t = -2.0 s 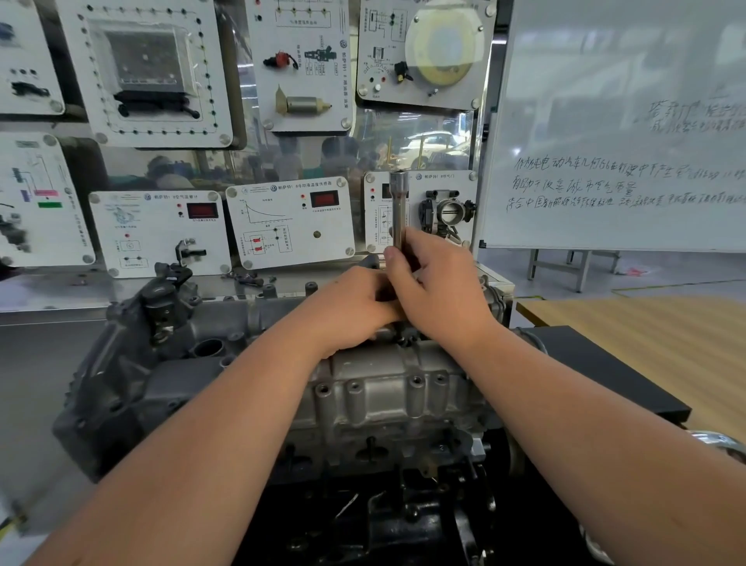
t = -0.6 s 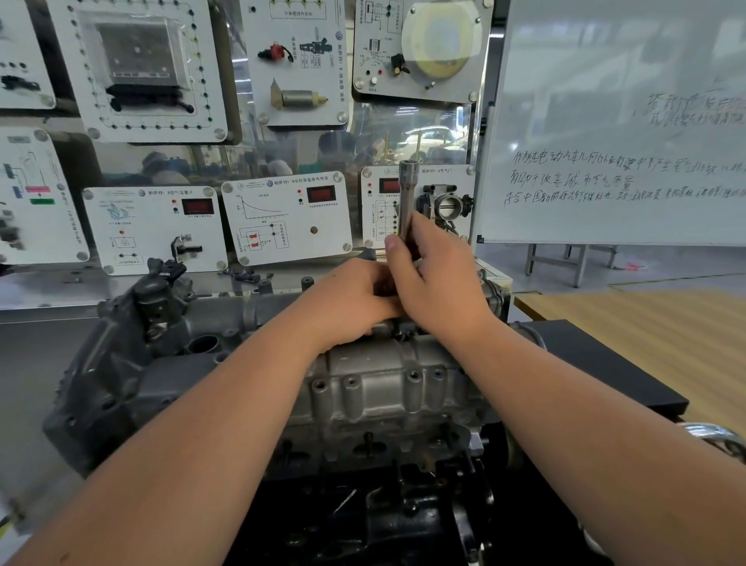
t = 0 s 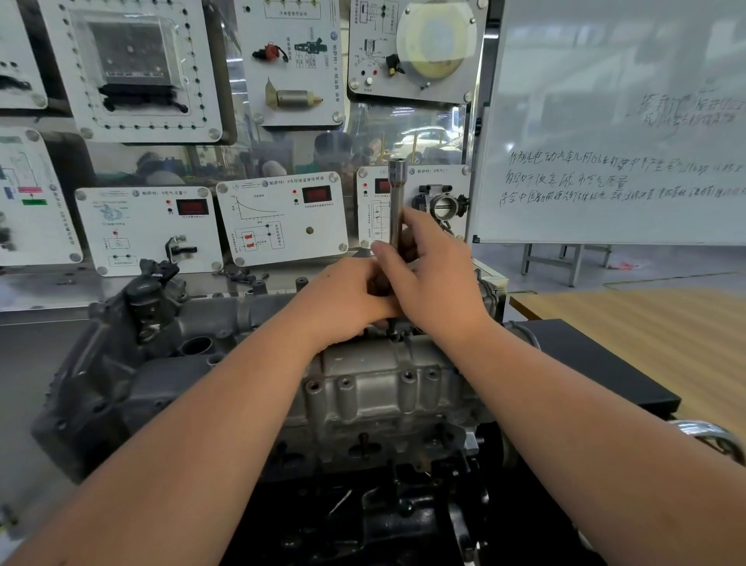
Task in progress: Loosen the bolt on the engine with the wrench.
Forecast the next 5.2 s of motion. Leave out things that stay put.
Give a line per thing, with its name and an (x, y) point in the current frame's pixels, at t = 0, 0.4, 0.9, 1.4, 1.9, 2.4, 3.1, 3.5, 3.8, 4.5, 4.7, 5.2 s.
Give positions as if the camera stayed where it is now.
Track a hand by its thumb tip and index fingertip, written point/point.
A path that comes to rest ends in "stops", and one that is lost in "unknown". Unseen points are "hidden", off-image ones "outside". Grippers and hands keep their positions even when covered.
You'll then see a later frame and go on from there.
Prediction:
left hand: (415, 302)/(424, 288) (414, 303)/(425, 288) (403, 300)/(414, 297) (407, 296)/(414, 287) (406, 288)/(427, 279) (407, 287)/(424, 284) (411, 293)/(424, 273) (405, 302)/(414, 299) (403, 291)/(408, 292) (403, 293)/(414, 288) (405, 290)/(413, 289) (404, 287)/(421, 293)
right hand: (379, 241)/(385, 228) (376, 242)/(386, 236) (380, 240)/(388, 252) (381, 239)/(390, 234) (384, 241)/(387, 241) (386, 235)/(401, 260) (376, 240)/(388, 221) (373, 240)/(381, 220) (392, 232)/(401, 257) (375, 245)/(376, 231) (392, 237)/(398, 258) (386, 235)/(395, 256)

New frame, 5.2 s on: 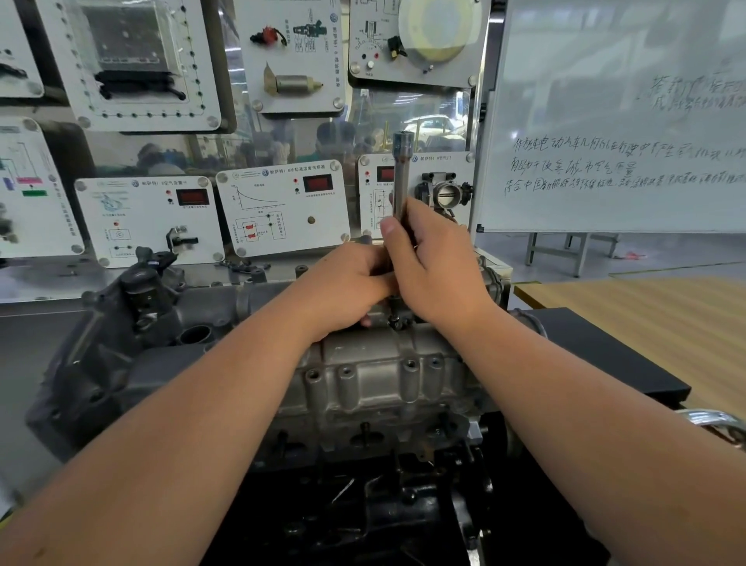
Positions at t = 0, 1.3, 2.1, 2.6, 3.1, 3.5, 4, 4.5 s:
left hand: (407, 274)/(423, 279) (404, 277)/(402, 277) (409, 287)/(415, 280) (397, 283)/(408, 278) (400, 283)/(405, 275) (392, 286)/(401, 278) (408, 280)/(412, 279) (406, 272)/(415, 279)
right hand: (388, 219)/(396, 242) (391, 217)/(400, 237) (380, 222)/(395, 224) (376, 225)/(386, 181) (377, 229)/(392, 239) (369, 230)/(375, 209) (380, 227)/(388, 227) (382, 224)/(395, 234)

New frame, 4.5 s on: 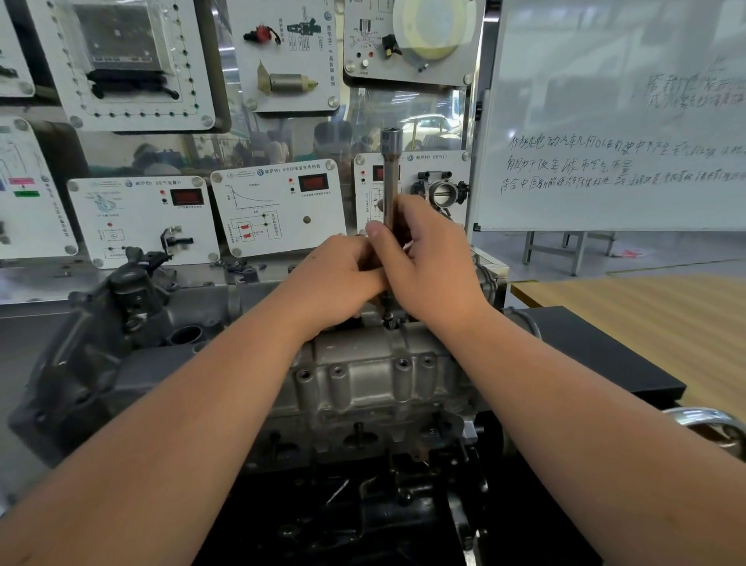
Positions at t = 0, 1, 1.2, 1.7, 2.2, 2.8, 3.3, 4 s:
left hand: (399, 271)/(408, 278) (396, 275)/(398, 275) (397, 273)/(412, 275) (398, 275)/(402, 278) (396, 270)/(401, 285) (392, 276)/(397, 280) (395, 278)/(409, 280) (396, 266)/(390, 280)
right hand: (374, 223)/(387, 233) (377, 221)/(383, 212) (381, 221)/(385, 237) (383, 212)/(385, 229) (380, 216)/(381, 231) (380, 215)/(384, 228) (367, 221)/(368, 203) (388, 215)/(397, 238)

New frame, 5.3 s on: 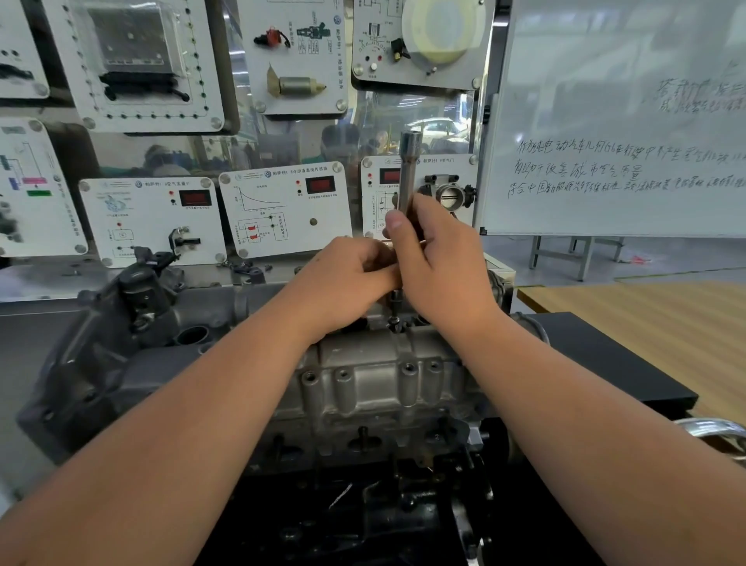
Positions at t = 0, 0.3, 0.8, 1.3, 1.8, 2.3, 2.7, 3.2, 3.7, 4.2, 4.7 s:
left hand: (406, 269)/(404, 280) (402, 283)/(405, 281) (408, 284)/(411, 282) (403, 278)/(405, 280) (403, 279)/(407, 280) (407, 279)/(404, 280) (406, 284)/(409, 281) (401, 276)/(409, 280) (410, 271)/(429, 273) (405, 278)/(411, 283) (409, 282)/(426, 282)
right hand: (395, 214)/(404, 238) (378, 222)/(388, 215) (383, 218)/(396, 222) (388, 218)/(396, 238) (384, 221)/(391, 225) (392, 216)/(396, 210) (385, 218)/(404, 249) (390, 224)/(403, 244) (390, 221)/(392, 236) (392, 218)/(390, 234) (384, 218)/(384, 234)

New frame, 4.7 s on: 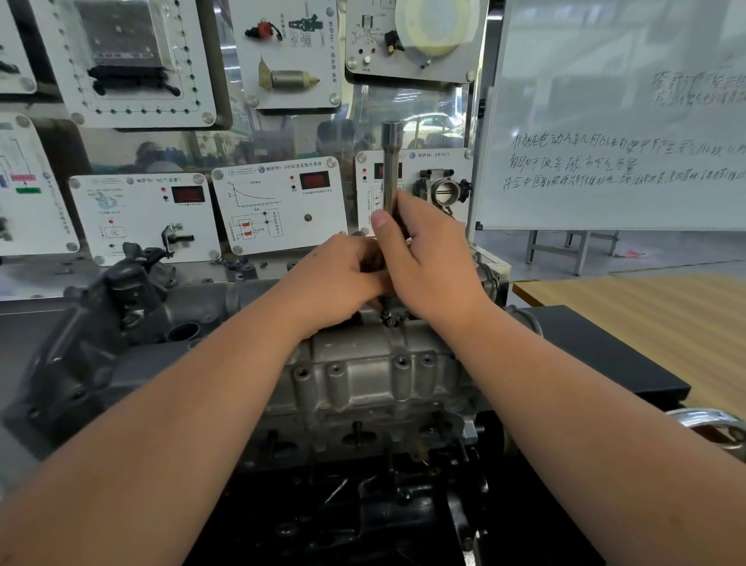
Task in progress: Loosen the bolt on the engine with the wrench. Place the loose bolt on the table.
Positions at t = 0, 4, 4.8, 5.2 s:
silver socket wrench extension: (389, 208) (390, 203) (453, 213) (460, 216)
left hand: (402, 276)/(419, 275) (431, 237)/(409, 266) (463, 261)/(472, 261) (465, 266)/(480, 265)
right hand: (376, 211)/(376, 227) outside (444, 219)/(441, 229) (451, 226)/(448, 233)

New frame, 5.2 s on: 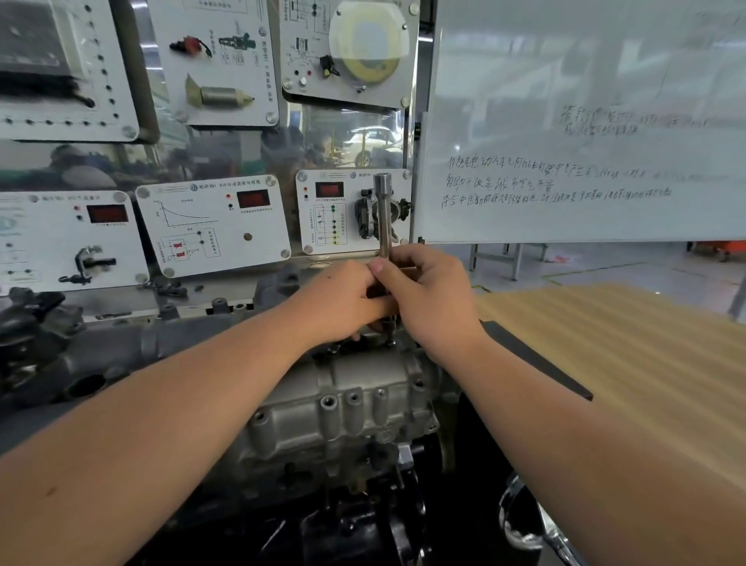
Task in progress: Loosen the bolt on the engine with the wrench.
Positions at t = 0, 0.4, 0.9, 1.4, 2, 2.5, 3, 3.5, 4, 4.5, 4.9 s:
silver socket wrench extension: (386, 251) (404, 251) (404, 250) (402, 247) (403, 247) (397, 233) (407, 225) (405, 222) (404, 222) stops
left hand: (393, 297)/(406, 297) (404, 301)/(415, 295) (399, 305)/(402, 304) (403, 304)/(400, 306) (402, 305)/(407, 312) (400, 301)/(410, 306) (406, 302)/(417, 296) stops
right hand: (377, 260)/(375, 267) (380, 258)/(389, 262) (383, 252)/(390, 251) (391, 250)/(391, 278) (392, 250)/(385, 256) (383, 232)/(390, 260) (393, 227)/(400, 257) (391, 224)/(397, 256) (394, 224)/(397, 252) stops

